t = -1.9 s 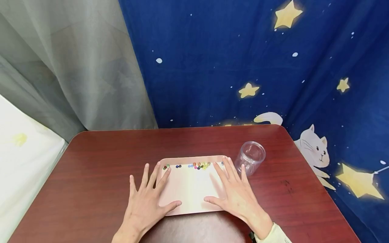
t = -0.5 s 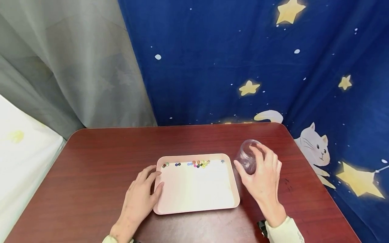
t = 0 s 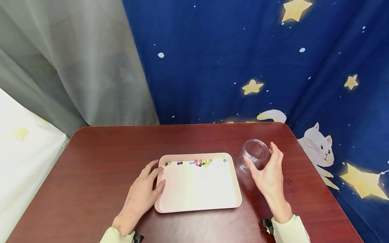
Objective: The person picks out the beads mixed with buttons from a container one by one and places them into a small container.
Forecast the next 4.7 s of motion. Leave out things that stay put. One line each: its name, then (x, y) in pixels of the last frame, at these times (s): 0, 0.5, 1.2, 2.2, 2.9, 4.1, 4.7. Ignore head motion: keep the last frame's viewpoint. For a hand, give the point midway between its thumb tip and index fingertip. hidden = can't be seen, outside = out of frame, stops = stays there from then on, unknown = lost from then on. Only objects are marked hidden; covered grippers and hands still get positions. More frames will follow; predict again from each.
left hand: (160, 176) (161, 173) (161, 168) stops

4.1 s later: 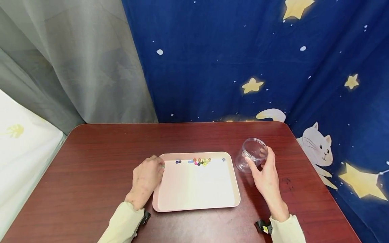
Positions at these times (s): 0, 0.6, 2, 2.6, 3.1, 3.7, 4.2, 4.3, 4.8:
pale green translucent bead: (163, 166) (165, 163) (183, 157) (189, 156) (194, 155) (203, 154) (206, 154) (207, 155) (212, 156)
left hand: (159, 167) (161, 165) (179, 159) (184, 158) (190, 157) (199, 156) (203, 157) (204, 157) (209, 158)

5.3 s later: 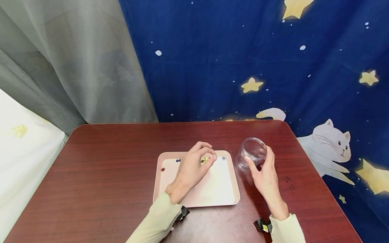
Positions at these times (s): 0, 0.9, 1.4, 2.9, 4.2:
pale green translucent bead: (216, 156) (230, 160) (233, 160) (246, 158) (251, 154)
left hand: (213, 157) (226, 161) (230, 160) (243, 159) (248, 155)

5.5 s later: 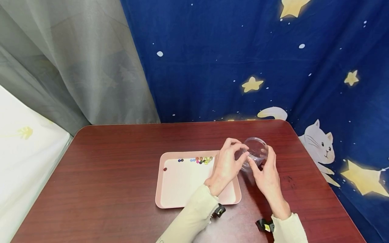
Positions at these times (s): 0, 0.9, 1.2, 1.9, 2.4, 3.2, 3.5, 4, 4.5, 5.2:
left hand: (245, 151) (231, 152) (227, 155) (216, 157) (212, 160) (209, 162) (210, 163) (210, 166) stops

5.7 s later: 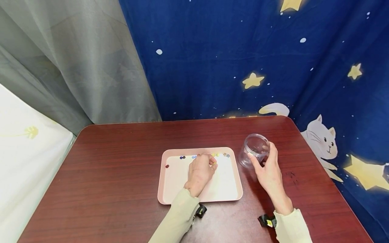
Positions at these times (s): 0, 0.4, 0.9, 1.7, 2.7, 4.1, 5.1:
yellow-green bead: (216, 163) (217, 161) (218, 159) (226, 155) (234, 153) (245, 148) (249, 147)
left hand: (213, 165) (214, 163) (215, 160) (222, 156) (230, 153) (243, 149) (247, 146)

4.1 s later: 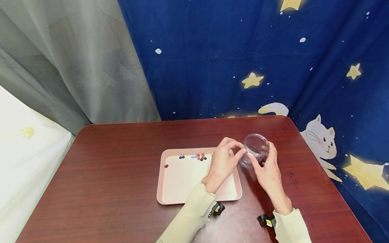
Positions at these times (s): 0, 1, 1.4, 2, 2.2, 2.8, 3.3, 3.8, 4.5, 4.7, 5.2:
yellow-green bead: (244, 148) (249, 147) (253, 147) (248, 153) (247, 155) (242, 161) stops
left hand: (242, 149) (246, 146) (249, 146) (249, 147) (249, 147) (246, 146) (240, 147) (233, 148) (226, 155) stops

